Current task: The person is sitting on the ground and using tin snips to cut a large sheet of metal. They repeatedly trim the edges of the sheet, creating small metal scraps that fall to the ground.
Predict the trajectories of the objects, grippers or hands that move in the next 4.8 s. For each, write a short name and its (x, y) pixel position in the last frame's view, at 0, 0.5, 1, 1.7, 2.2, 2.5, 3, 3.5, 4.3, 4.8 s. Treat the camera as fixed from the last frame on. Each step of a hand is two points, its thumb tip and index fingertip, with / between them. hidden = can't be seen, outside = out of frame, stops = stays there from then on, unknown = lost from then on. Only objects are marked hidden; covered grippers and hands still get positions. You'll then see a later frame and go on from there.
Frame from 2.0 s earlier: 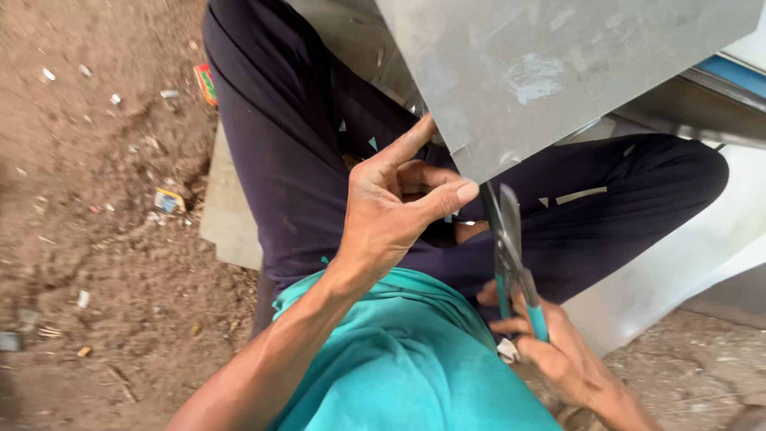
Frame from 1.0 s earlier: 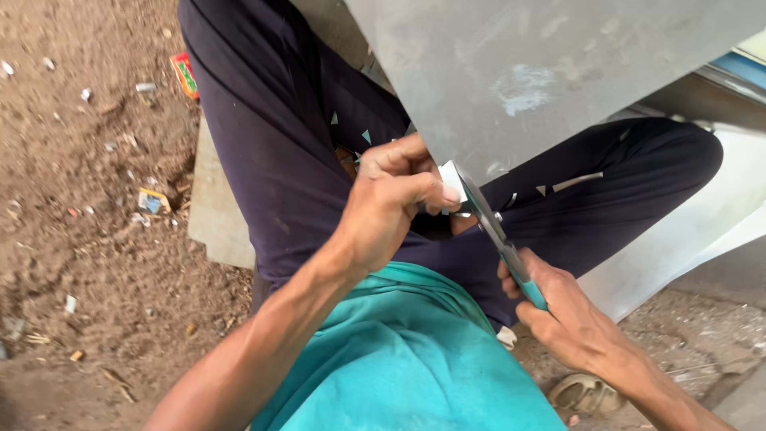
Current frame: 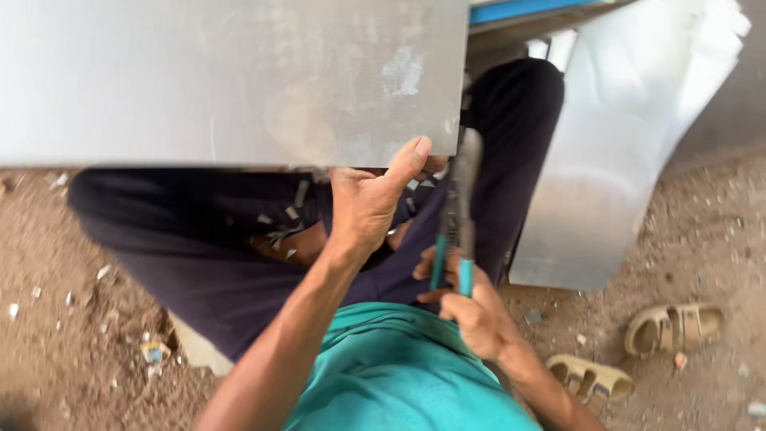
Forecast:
tin snips with teal handles: (458, 215) (482, 207) (489, 211) (451, 239) (363, 255) (372, 247) (439, 225) (442, 250) (448, 225) (445, 218)
large metal sheet: (233, 81) (278, 92) (230, 87) (221, 84) (258, 112) (240, 127) (240, 153) (270, 178) (269, 167) (277, 163)
left hand: (420, 149)/(424, 146) (463, 139)/(465, 132) (413, 159)/(409, 156) (143, 219)/(205, 203) (248, 239)/(255, 233) (224, 222)/(243, 221) (309, 191)/(329, 212) (385, 192)/(387, 180) (393, 199)/(396, 187) (394, 200)/(400, 193)
right hand: (448, 300)/(430, 259) (467, 285)/(448, 247) (496, 265)/(498, 255) (447, 308)/(435, 303) (390, 338)/(378, 310) (403, 317)/(396, 311) (446, 311)/(427, 278) (432, 333)/(414, 271) (436, 300)/(421, 281) (429, 290)/(420, 280)

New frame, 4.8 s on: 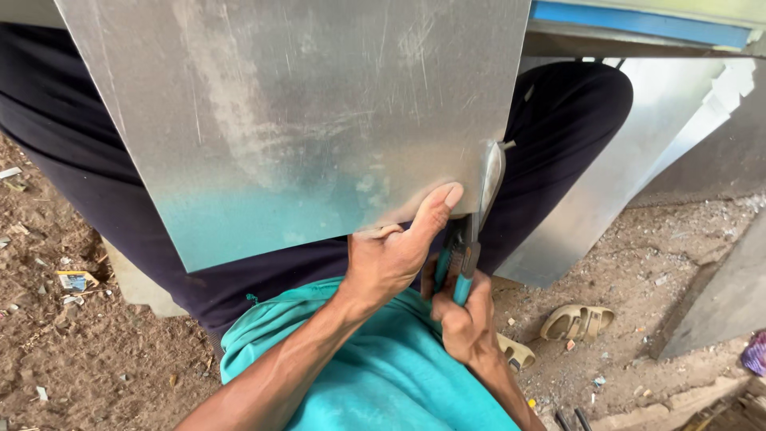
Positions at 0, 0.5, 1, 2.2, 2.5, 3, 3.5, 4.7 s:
tin snips with teal handles: (472, 230) (463, 236) (454, 219) (412, 218) (419, 217) (460, 248) (488, 274) (480, 254)
large metal sheet: (311, 117) (366, 27) outside (389, 35) (383, 40) outside outside (391, 92)
left hand: (444, 206)/(443, 196) (332, 180)/(326, 177) (284, 215)/(255, 147) (306, 194)/(279, 133) (313, 195)/(295, 135) (345, 185)/(336, 147) (306, 164)/(291, 148) (491, 203)/(478, 199)
right hand: (439, 299)/(427, 285) (489, 292)/(482, 283) (490, 304)/(455, 255) (428, 309)/(405, 264) (431, 297)/(426, 287) (457, 314)/(447, 304) (457, 325)/(445, 310) (456, 322)/(444, 299)

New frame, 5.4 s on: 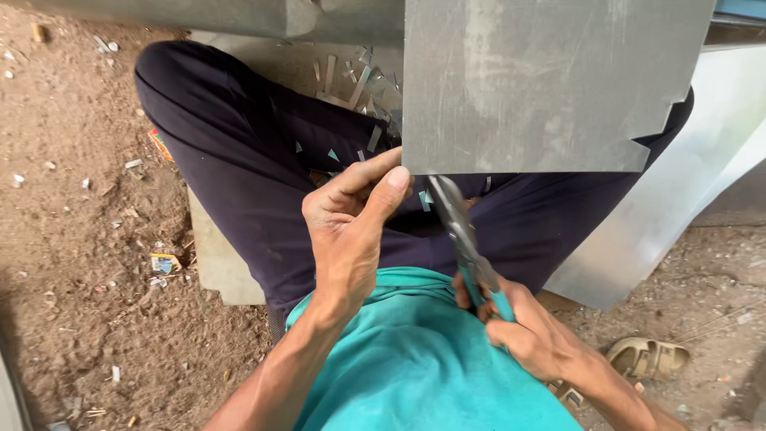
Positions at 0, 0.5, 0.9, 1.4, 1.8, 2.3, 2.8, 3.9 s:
tin snips with teal handles: (467, 245) (463, 224) (460, 243) (493, 223) (492, 227) (468, 205) (454, 195) (511, 216)
large metal sheet: (545, 84) (571, 87) (598, 70) outside (686, 161) stops
large metal sheet: outside outside outside outside outside outside outside (361, 90)
left hand: (403, 183)/(399, 153) (405, 177)/(357, 154) (542, 159)/(546, 40) (673, 308)/(685, 247) outside (311, 111)/(305, 92) (367, 134)/(373, 120) (489, 152)/(489, 145)
right hand: (494, 337)/(464, 296) (489, 296)/(481, 292) (485, 313)/(477, 306) (491, 284)/(479, 284) (492, 286)/(473, 281) (499, 275)/(479, 261) (458, 280)/(439, 254) (492, 303)/(477, 243)

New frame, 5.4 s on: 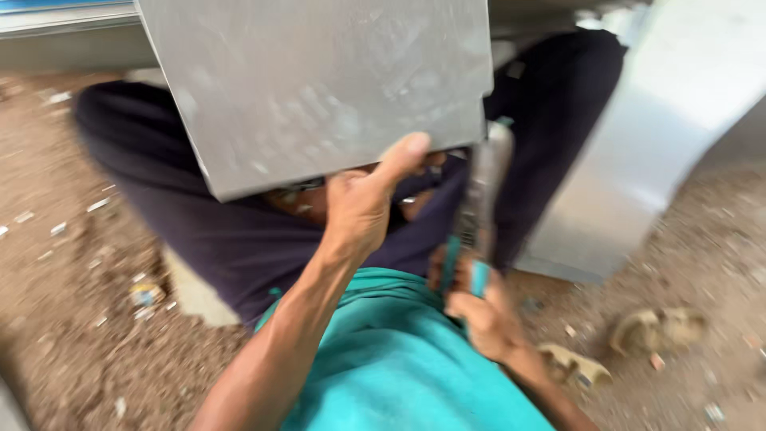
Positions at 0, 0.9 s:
tin snips with teal handles: (476, 213) (465, 240)
large metal sheet: (323, 84) (302, 100)
left hand: (408, 150)/(413, 144) (334, 155)/(338, 160)
right hand: (452, 302)/(434, 267) (481, 317)/(461, 290)

